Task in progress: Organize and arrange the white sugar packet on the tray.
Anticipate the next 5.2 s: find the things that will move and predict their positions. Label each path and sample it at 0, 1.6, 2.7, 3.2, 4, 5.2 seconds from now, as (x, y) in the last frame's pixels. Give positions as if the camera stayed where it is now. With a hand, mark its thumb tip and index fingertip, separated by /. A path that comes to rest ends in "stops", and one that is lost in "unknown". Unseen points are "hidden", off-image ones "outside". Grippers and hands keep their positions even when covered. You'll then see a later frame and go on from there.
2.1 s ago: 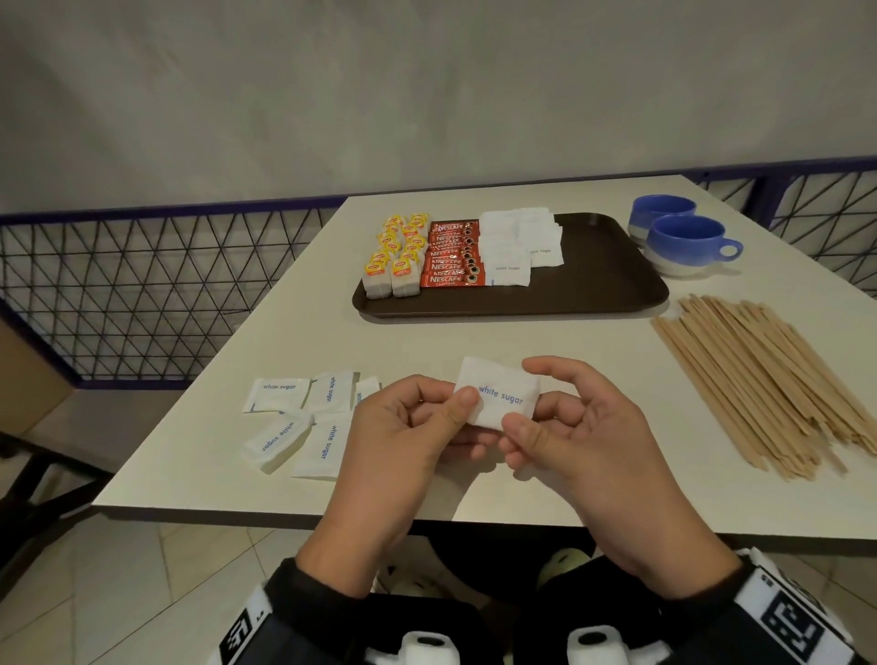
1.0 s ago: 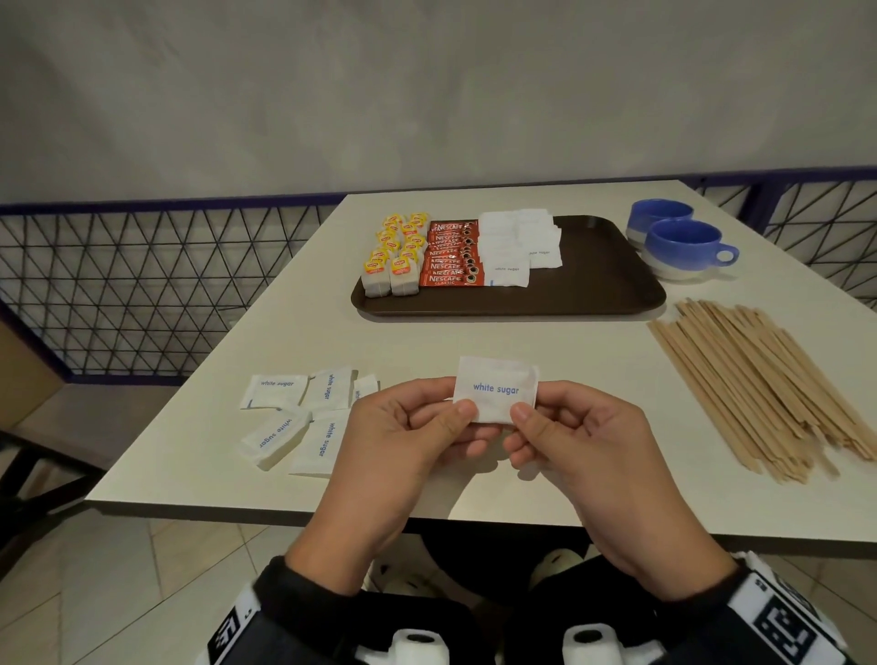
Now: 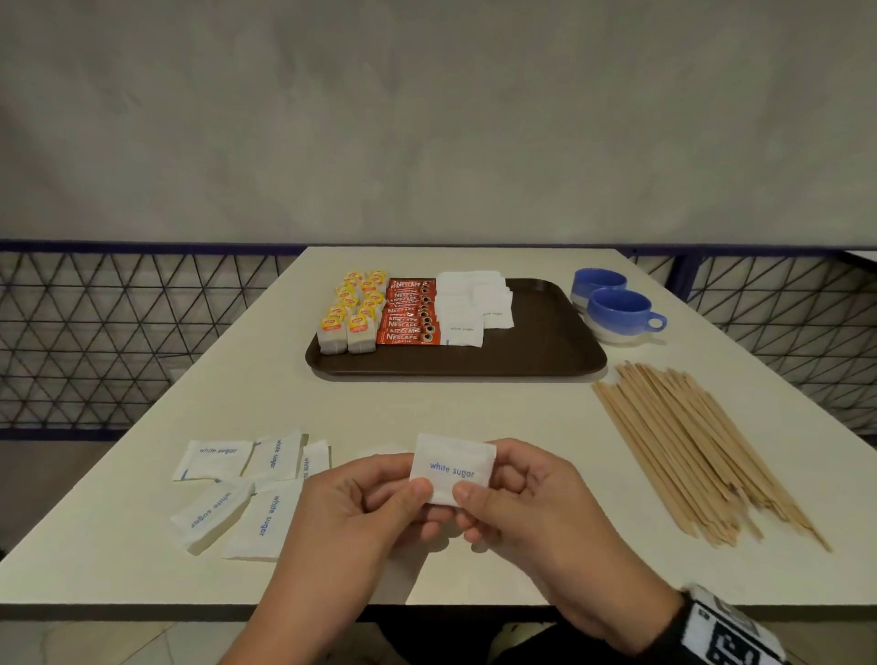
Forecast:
white sugar packet: (452, 469) hidden (497, 322) stops
white sugar packet: hidden (400, 504) (497, 457) (485, 465) (468, 466) (462, 471)
white sugar packet: (265, 520) (265, 520) (338, 494) (484, 483) hidden hidden

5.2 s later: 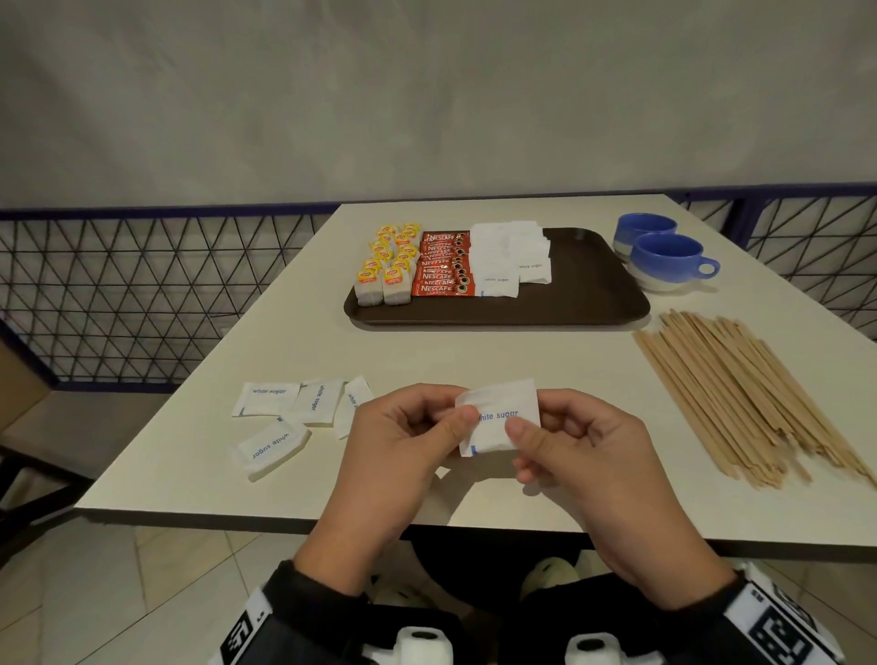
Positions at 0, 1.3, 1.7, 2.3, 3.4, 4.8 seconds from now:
white sugar packet: (497, 415) hidden hidden hidden (533, 276) (533, 276)
white sugar packet: (352, 404) (352, 404) (352, 404) (352, 404) (419, 427) (515, 420)
white sugar packet: (315, 402) (315, 402) (315, 402) (315, 402) (309, 417) (477, 452)

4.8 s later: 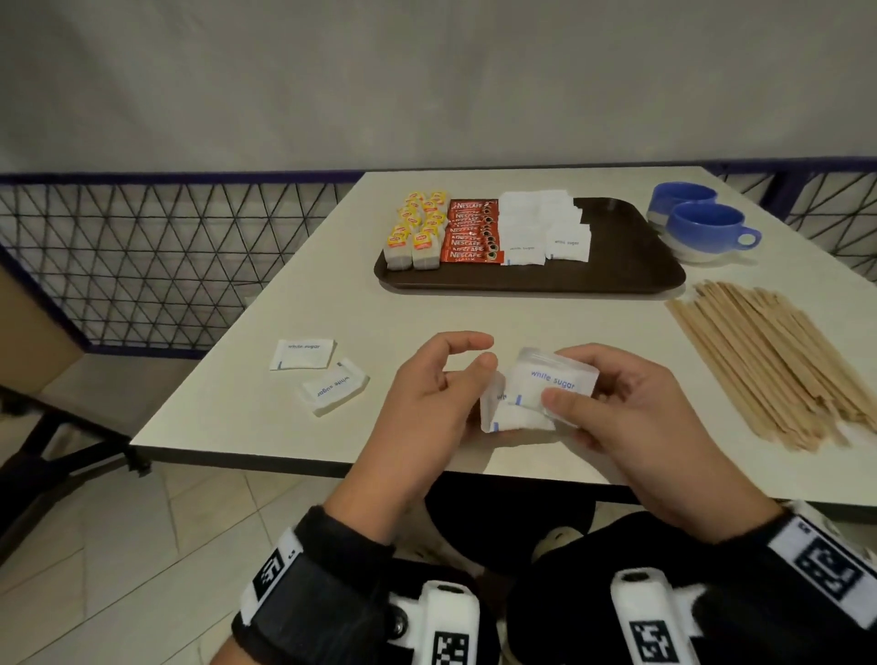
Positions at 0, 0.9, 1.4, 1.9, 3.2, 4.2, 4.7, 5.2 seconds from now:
white sugar packet: (551, 378) (523, 380) (519, 380) (519, 389) hidden hidden hidden (565, 246)
left hand: (494, 356)/(498, 340) (509, 389)/(500, 336) (512, 408)/(504, 344) (506, 417)/(505, 358) unknown
right hand: (548, 395)/(541, 375) (549, 367)/(542, 380) (538, 378)/(534, 381) (537, 385)/(535, 369) unknown

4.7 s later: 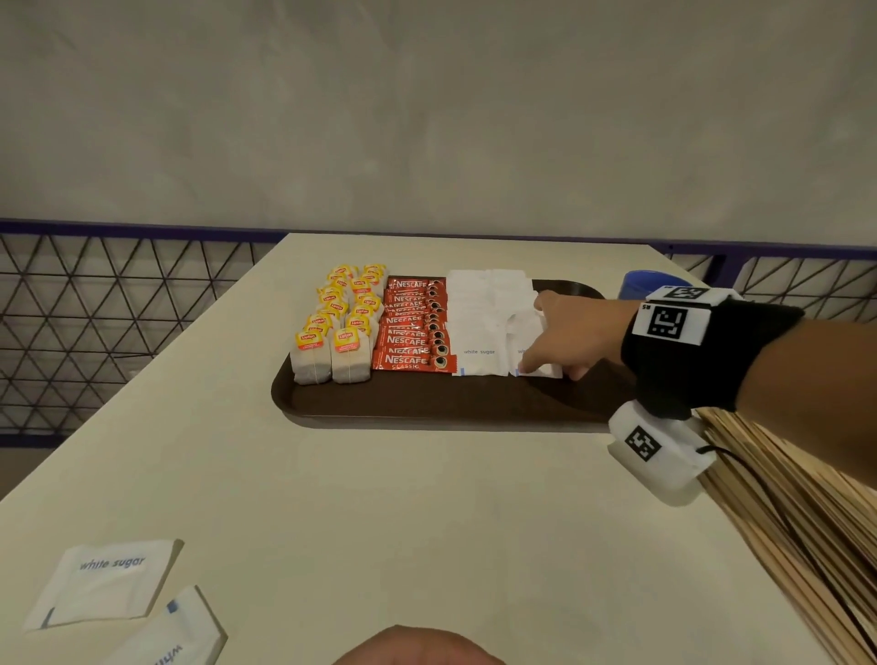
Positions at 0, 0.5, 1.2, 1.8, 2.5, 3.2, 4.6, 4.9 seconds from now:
white sugar packet: (106, 580) (106, 580) (129, 606) (119, 624) (431, 625) (473, 660) (515, 371) (557, 363)
white sugar packet: (171, 636) (171, 636) outside outside (594, 614) (451, 538) hidden hidden

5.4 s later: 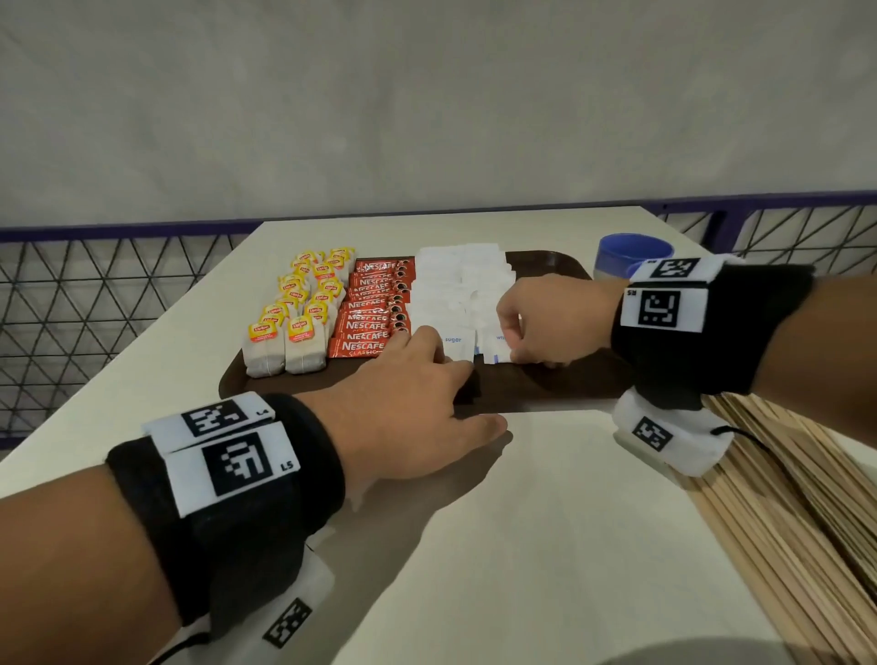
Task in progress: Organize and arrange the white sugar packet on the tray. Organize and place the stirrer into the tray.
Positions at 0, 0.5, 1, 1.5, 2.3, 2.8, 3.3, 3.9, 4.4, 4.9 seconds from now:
bunch of wooden stirrers: (795, 514) (795, 514) (795, 514) (795, 514) (795, 514) (790, 559) (811, 534) (801, 520) (682, 515) (594, 560)
left hand: (506, 414)/(474, 380) (510, 408)/(455, 393) (508, 411)/(452, 396) (507, 409)/(452, 401) outside outside outside outside (573, 660)/(606, 655) outside/(578, 659)
right hand: (516, 347)/(521, 349) (507, 349)/(513, 343) (494, 349)/(493, 294) (494, 346)/(486, 300) (744, 504)/(823, 449) (700, 536)/(781, 453) (766, 573)/(794, 530) (826, 591)/(839, 571) (692, 573)/(681, 533) (633, 573)/(634, 571)

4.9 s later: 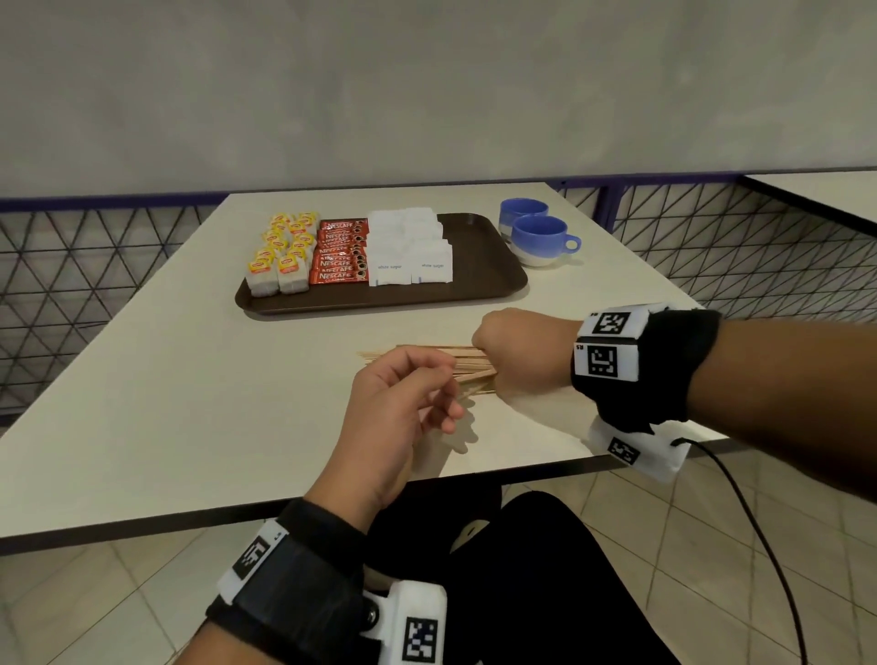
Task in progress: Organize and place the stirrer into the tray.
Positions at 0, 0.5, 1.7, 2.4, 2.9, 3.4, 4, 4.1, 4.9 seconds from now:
bunch of wooden stirrers: (480, 369) (472, 372) (462, 247) (370, 283) (408, 277) (411, 294) (422, 291) (412, 288) (402, 317)
left hand: (442, 373)/(455, 369) (439, 378)/(453, 374) (477, 401)/(434, 335) (332, 341)/(391, 326) (365, 339)/(422, 335) (378, 346)/(420, 347) (449, 368)/(398, 324) (442, 349)/(403, 325) (438, 363)/(425, 373)
right hand: (497, 368)/(497, 364) (487, 369)/(487, 370) (409, 264)/(424, 275) (306, 309)/(327, 306) (360, 306)/(366, 299) (353, 293)/(364, 298) (365, 329)/(377, 332) (355, 332)/(367, 331) (337, 242)/(388, 154)

